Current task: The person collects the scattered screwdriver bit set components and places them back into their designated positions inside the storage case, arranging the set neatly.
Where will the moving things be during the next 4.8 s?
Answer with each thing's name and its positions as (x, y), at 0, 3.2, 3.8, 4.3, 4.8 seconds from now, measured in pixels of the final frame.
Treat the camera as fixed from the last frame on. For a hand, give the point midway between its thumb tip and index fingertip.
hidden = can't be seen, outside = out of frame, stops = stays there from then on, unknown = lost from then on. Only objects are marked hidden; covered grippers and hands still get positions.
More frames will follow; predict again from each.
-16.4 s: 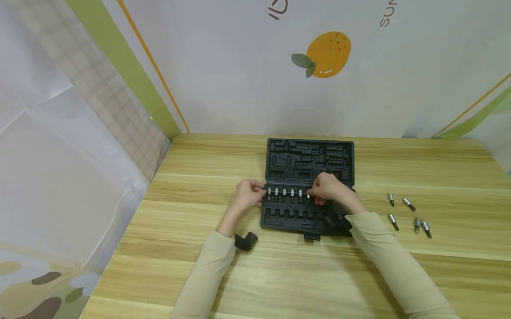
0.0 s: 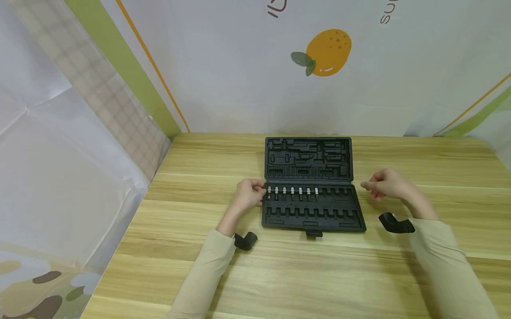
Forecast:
silver and black socket bit: hidden hidden (371, 194) (360, 193) (349, 192)

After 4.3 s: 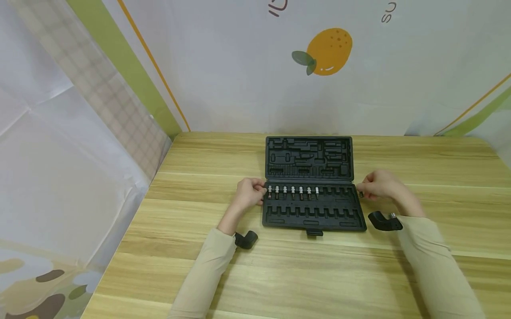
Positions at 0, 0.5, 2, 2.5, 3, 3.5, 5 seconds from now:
silver and black socket bit: (360, 192) (349, 192) (326, 191) stops
right hand: (357, 192) (347, 192) (325, 191) (327, 193) (327, 193) (336, 193) unknown

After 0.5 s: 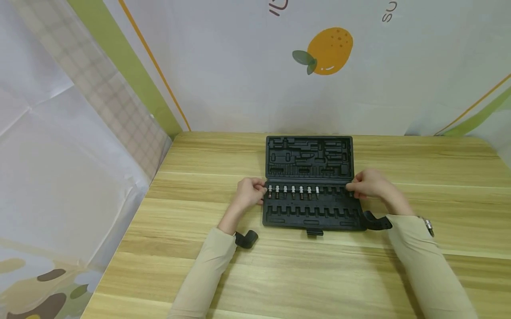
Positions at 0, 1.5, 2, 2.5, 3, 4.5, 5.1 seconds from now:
silver and black socket bit: (350, 191) (326, 191) stops
right hand: (348, 192) (326, 190) (327, 193) (328, 193) (337, 193) unknown

